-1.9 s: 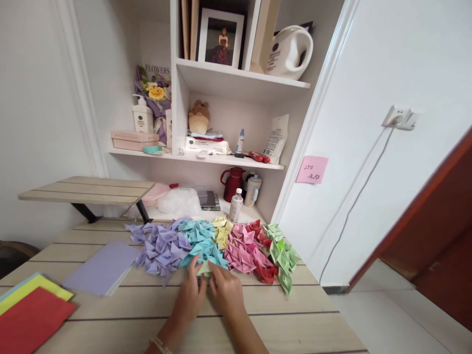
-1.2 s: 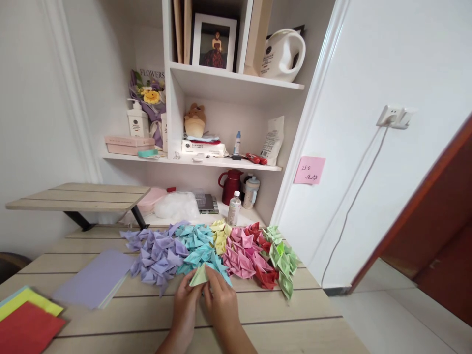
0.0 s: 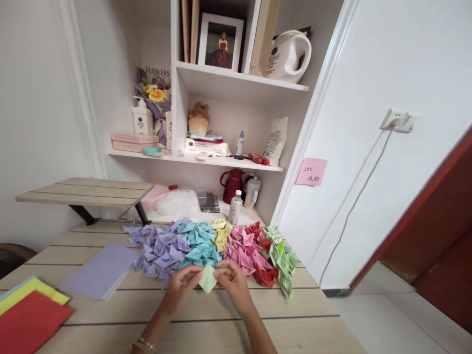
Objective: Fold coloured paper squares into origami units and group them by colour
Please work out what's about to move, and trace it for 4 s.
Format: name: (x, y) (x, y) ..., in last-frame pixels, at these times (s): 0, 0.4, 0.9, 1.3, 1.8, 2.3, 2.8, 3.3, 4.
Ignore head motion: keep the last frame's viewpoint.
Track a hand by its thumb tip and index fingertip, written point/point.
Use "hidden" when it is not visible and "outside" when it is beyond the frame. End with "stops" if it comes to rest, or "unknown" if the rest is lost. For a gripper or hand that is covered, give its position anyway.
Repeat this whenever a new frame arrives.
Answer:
light green origami unit: (208, 278) (206, 277) (205, 276) (205, 276) (203, 270) (205, 271) (206, 275) (206, 282) (205, 291)
left hand: (203, 276)/(204, 276) (203, 275)/(204, 270) (203, 279)/(203, 275) (204, 278)/(203, 278) (203, 274)/(205, 267) (203, 278)/(207, 265) (201, 277)/(205, 272) (205, 280)/(205, 272) (208, 281)/(208, 289)
right hand: (218, 275)/(216, 272) (210, 283)/(212, 274) (216, 277)/(211, 270) (211, 284)/(210, 274) (210, 282)/(207, 275) (213, 277)/(209, 268) (213, 276)/(210, 271) (211, 282)/(208, 283) (213, 288)/(209, 289)

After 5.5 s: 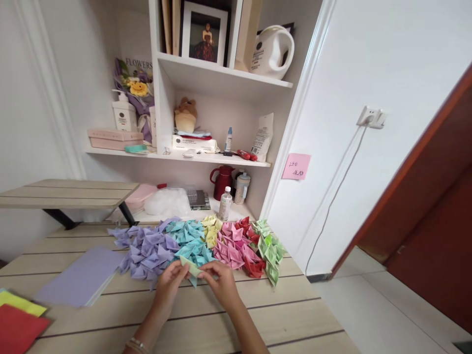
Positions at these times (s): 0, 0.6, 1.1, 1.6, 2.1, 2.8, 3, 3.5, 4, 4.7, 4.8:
light green origami unit: (191, 267) (260, 213) hidden hidden hidden hidden hidden hidden hidden hidden hidden
red paper sheet: (18, 328) (18, 328) (18, 328) (123, 283) (185, 255) (198, 262) stops
left hand: (190, 266)/(190, 264) (196, 273)/(203, 265) (208, 281)/(212, 280) (199, 276)/(207, 282) (197, 280)/(196, 268) (190, 272)/(190, 270) (187, 267)/(177, 262) (199, 278)/(197, 267) (197, 277)/(197, 280) (194, 271)/(192, 280) (192, 269)/(193, 277)
right hand: (201, 274)/(199, 271) (267, 222)/(265, 222) (185, 247)/(181, 240) unknown

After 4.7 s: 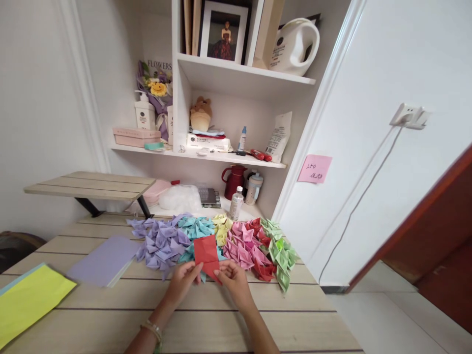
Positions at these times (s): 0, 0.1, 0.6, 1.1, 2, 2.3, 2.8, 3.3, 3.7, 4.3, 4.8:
red paper sheet: (206, 256) (207, 259) (210, 265) (213, 265) (214, 282) (211, 287) (214, 274) (210, 269) stops
left hand: (204, 266)/(201, 275) (202, 264)/(202, 271) (203, 274)/(205, 268) (207, 271)/(203, 259) (206, 270)/(208, 270) (209, 275)/(210, 270) (205, 275)/(205, 271) (202, 265)/(200, 262) (208, 277)/(207, 264) (207, 270)/(207, 263) (207, 273)/(204, 259)
right hand: (215, 273)/(215, 268) (212, 277)/(213, 271) (219, 280)/(219, 277) (222, 269)/(224, 255) (222, 281)/(216, 272) (219, 283)/(214, 279) (221, 269)/(221, 275) (214, 278)/(216, 266) (217, 275)/(217, 262) (215, 275)/(213, 261) (217, 274)/(214, 267)

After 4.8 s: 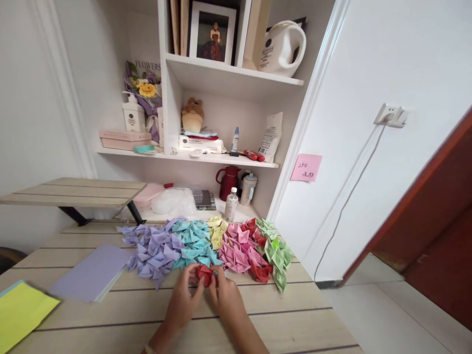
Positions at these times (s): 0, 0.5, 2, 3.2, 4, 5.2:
red paper sheet: (204, 274) (203, 274) (208, 287) (204, 281) (207, 278) (210, 276)
left hand: (202, 280)/(199, 265) (198, 279)/(203, 266) (206, 281)/(207, 276) (198, 275)/(201, 279) (203, 283)/(206, 281) (210, 289)/(204, 273)
right hand: (213, 280)/(210, 272) (208, 281)/(205, 270) (212, 276)/(209, 275) (204, 293)/(204, 278) (212, 280)/(208, 275) (214, 279)/(211, 276)

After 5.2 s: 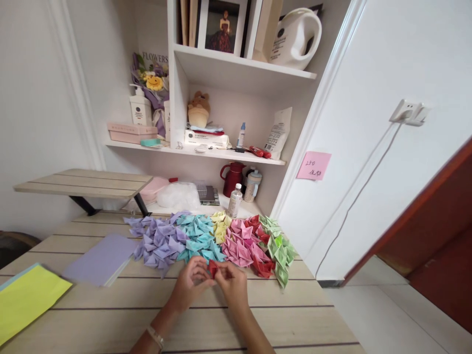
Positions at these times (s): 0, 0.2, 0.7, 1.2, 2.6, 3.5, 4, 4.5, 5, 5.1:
left hand: (213, 280)/(208, 265) (211, 274)/(210, 265) (202, 269)/(205, 267) (205, 270)/(208, 269) (204, 263)/(205, 260) (210, 273)/(204, 263) (211, 273)/(211, 257) (212, 276)/(215, 260) (214, 279)/(212, 270) (211, 271)/(208, 266)
right hand: (217, 271)/(214, 268) (218, 270)/(214, 264) (215, 269)/(212, 266) (211, 273)/(210, 267) (214, 272)/(212, 274) (209, 272)/(209, 271) (214, 270)/(213, 263) (219, 269)/(213, 270) (216, 272)/(212, 272) (215, 271)/(215, 258)

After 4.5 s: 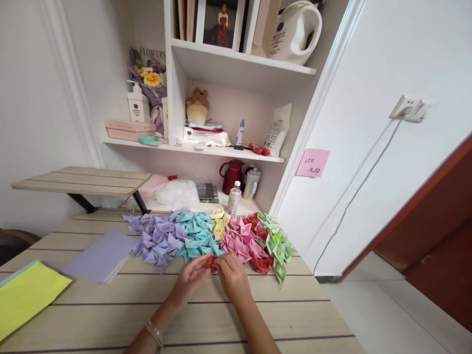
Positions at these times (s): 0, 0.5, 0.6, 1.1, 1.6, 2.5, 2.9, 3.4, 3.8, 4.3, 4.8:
left hand: (210, 271)/(213, 256) (213, 275)/(210, 266) (209, 268)/(206, 263) (205, 263)/(204, 263) (206, 275)/(206, 269) (206, 272)/(205, 277) (205, 271)/(208, 274) (206, 272)/(211, 268) (204, 270)/(209, 265) (207, 273)/(209, 274) (206, 266)/(208, 260)
right hand: (217, 265)/(211, 266) (214, 268)/(210, 268) (213, 267)/(213, 255) (211, 268)/(213, 265) (212, 269)/(209, 266) (210, 272)/(211, 273) (214, 269)/(208, 271) (215, 271)/(209, 271) (216, 269)/(213, 265) (214, 270)/(209, 272) (212, 271)/(219, 256)

